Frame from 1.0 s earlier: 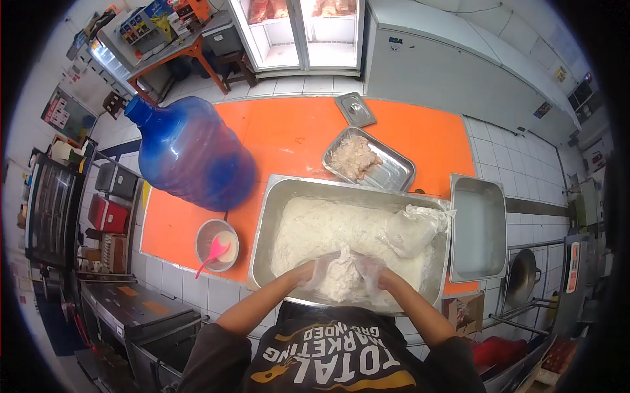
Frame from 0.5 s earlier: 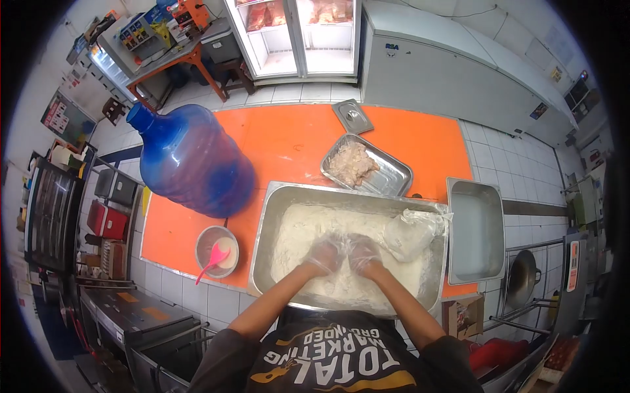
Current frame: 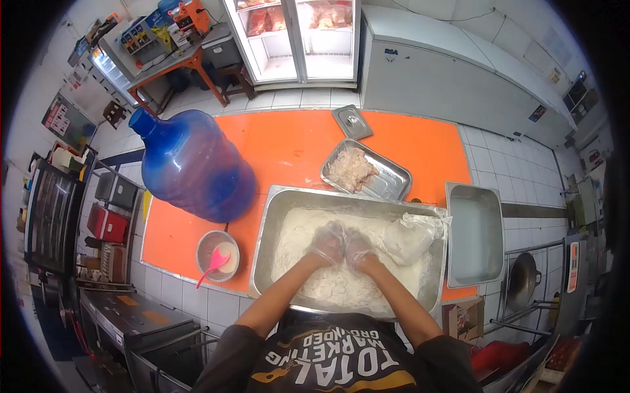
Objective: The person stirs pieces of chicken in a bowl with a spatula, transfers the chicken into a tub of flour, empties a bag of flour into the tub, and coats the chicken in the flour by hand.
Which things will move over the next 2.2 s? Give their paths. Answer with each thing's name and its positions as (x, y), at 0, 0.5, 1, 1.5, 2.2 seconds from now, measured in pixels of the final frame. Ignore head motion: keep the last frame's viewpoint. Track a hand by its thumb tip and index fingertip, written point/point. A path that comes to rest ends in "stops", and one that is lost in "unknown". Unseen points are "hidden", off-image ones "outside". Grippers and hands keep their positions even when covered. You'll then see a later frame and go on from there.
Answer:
flour-coated chicken pieces: (343, 257) (339, 282) (341, 284) (350, 250) (340, 273)
left hand: (343, 244)/(341, 235) (312, 277)/(309, 272) (335, 276)/(341, 264) (331, 263)/(336, 244) (329, 273)/(327, 260)
right hand: (347, 241)/(346, 236) (375, 279)/(373, 276) (348, 267)/(354, 263) (361, 269)/(369, 257) (375, 288)/(374, 288)

